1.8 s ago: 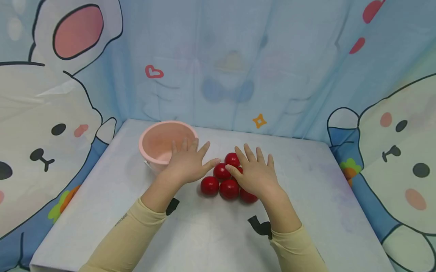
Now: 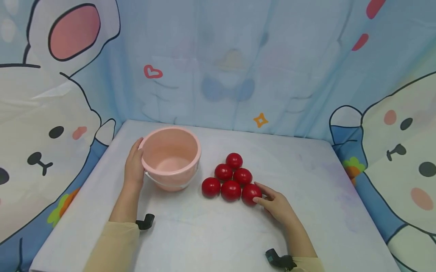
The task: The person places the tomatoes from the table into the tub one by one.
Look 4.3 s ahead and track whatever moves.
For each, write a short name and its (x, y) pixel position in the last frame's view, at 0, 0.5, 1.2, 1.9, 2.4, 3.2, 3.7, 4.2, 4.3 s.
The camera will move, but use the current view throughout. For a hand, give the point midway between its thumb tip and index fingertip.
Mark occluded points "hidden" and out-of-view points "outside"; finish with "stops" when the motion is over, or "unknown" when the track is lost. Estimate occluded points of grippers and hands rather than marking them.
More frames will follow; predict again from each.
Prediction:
red tomato: (251, 194) (258, 181) (192, 126) (154, 152) (153, 158) (174, 165) stops
right hand: (264, 188) (271, 174) (210, 122) (172, 149) (171, 158) (174, 155) (179, 137) (236, 148) (243, 154)

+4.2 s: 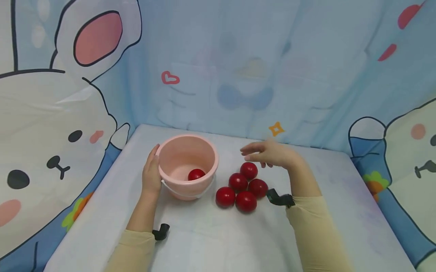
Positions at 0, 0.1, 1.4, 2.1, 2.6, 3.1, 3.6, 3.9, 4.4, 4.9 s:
red tomato: (258, 188) (258, 188) (258, 188) (260, 189) (264, 185) (265, 169) (265, 147) (255, 142) (227, 134) (197, 134)
right hand: (253, 157) (260, 164) (273, 185) (273, 186) (277, 182) (280, 167) (282, 146) (271, 140) (244, 132) (213, 130)

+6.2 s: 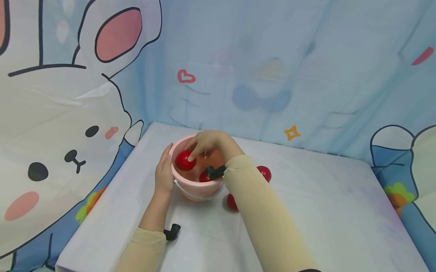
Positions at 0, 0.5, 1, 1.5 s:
red tomato: (185, 160) (187, 167) (194, 171) (194, 171)
right hand: (200, 157) (199, 163) (199, 161) (207, 149)

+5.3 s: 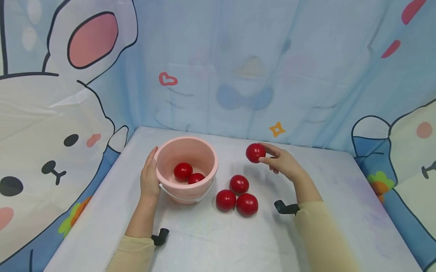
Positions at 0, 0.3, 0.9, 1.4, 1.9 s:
red tomato: (255, 153) (256, 143) (247, 132) (230, 131) (202, 134)
right hand: (269, 151) (269, 141) (262, 130) (246, 129) (219, 130)

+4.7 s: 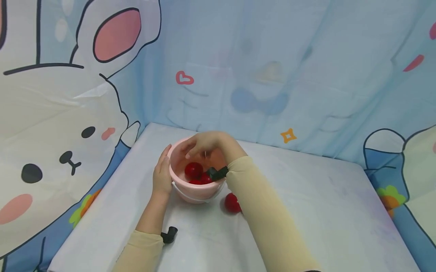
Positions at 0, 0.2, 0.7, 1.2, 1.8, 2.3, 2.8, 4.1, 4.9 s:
red tomato: hidden hidden (248, 188) (248, 188) (248, 188) (248, 188) (249, 188) (256, 167) (253, 142)
right hand: (197, 155) (202, 150) (245, 151) (268, 171) (264, 181) (263, 183) (263, 185) (272, 165) (270, 141)

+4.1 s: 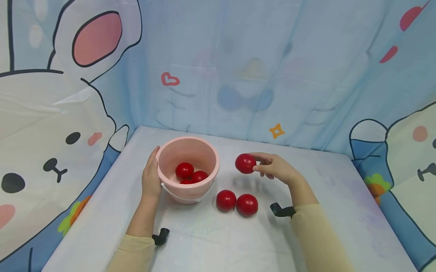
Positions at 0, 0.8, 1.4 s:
red tomato: (245, 163) (240, 139) (208, 135)
right hand: (261, 161) (257, 137) (227, 132)

